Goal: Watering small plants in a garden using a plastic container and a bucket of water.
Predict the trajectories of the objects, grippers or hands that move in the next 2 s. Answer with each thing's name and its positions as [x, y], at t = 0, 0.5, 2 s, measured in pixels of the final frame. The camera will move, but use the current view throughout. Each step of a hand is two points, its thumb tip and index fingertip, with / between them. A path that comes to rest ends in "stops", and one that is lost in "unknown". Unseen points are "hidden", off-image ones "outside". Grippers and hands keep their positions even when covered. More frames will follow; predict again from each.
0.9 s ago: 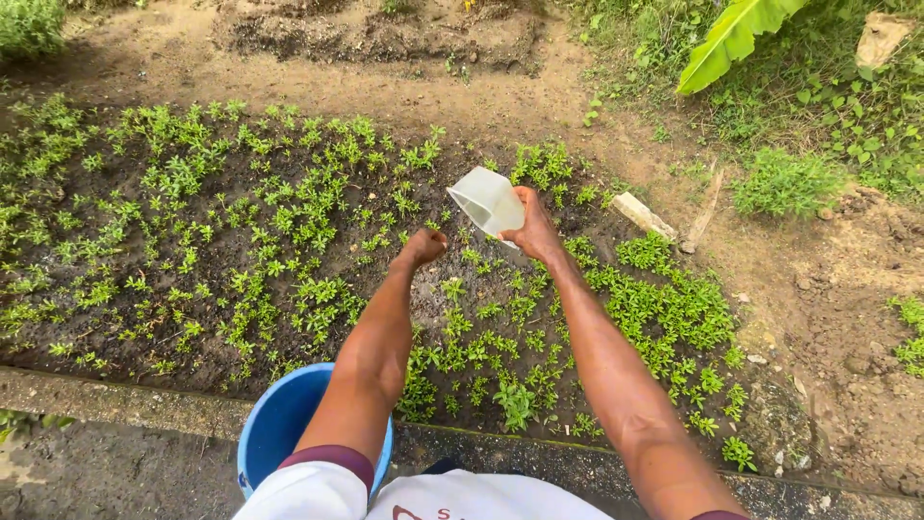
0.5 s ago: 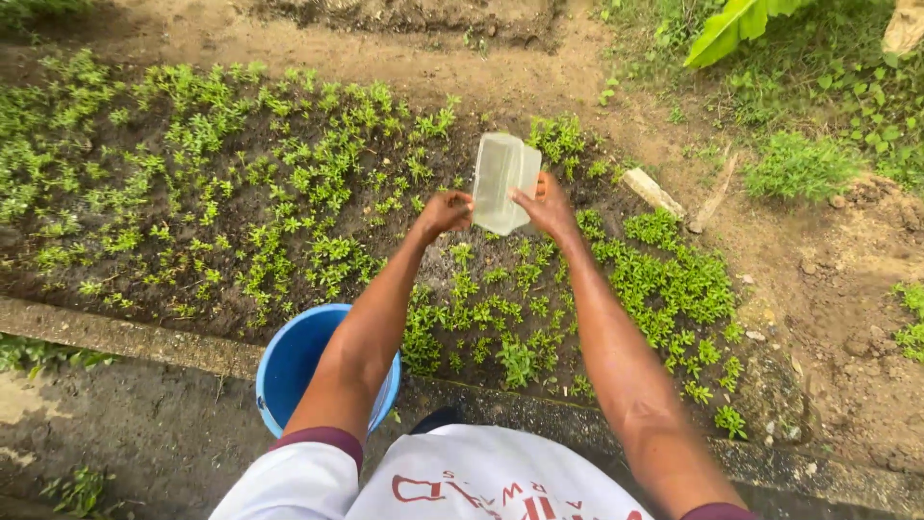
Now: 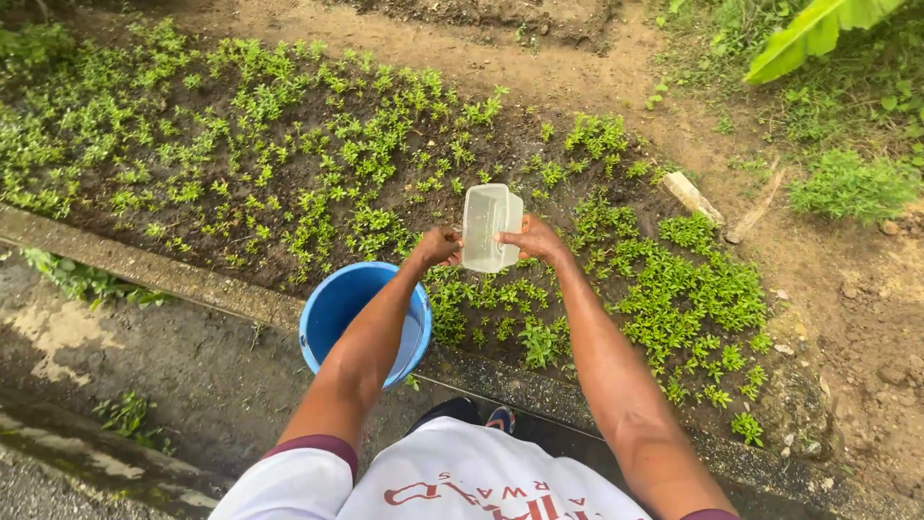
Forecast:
clear plastic container: [491, 228] [414, 263] [371, 338]
left hand: [462, 245]/[462, 247] [350, 277]/[354, 281] [336, 301]/[333, 282]
right hand: [495, 237]/[514, 223] [414, 270]/[439, 246] [375, 340]/[391, 324]

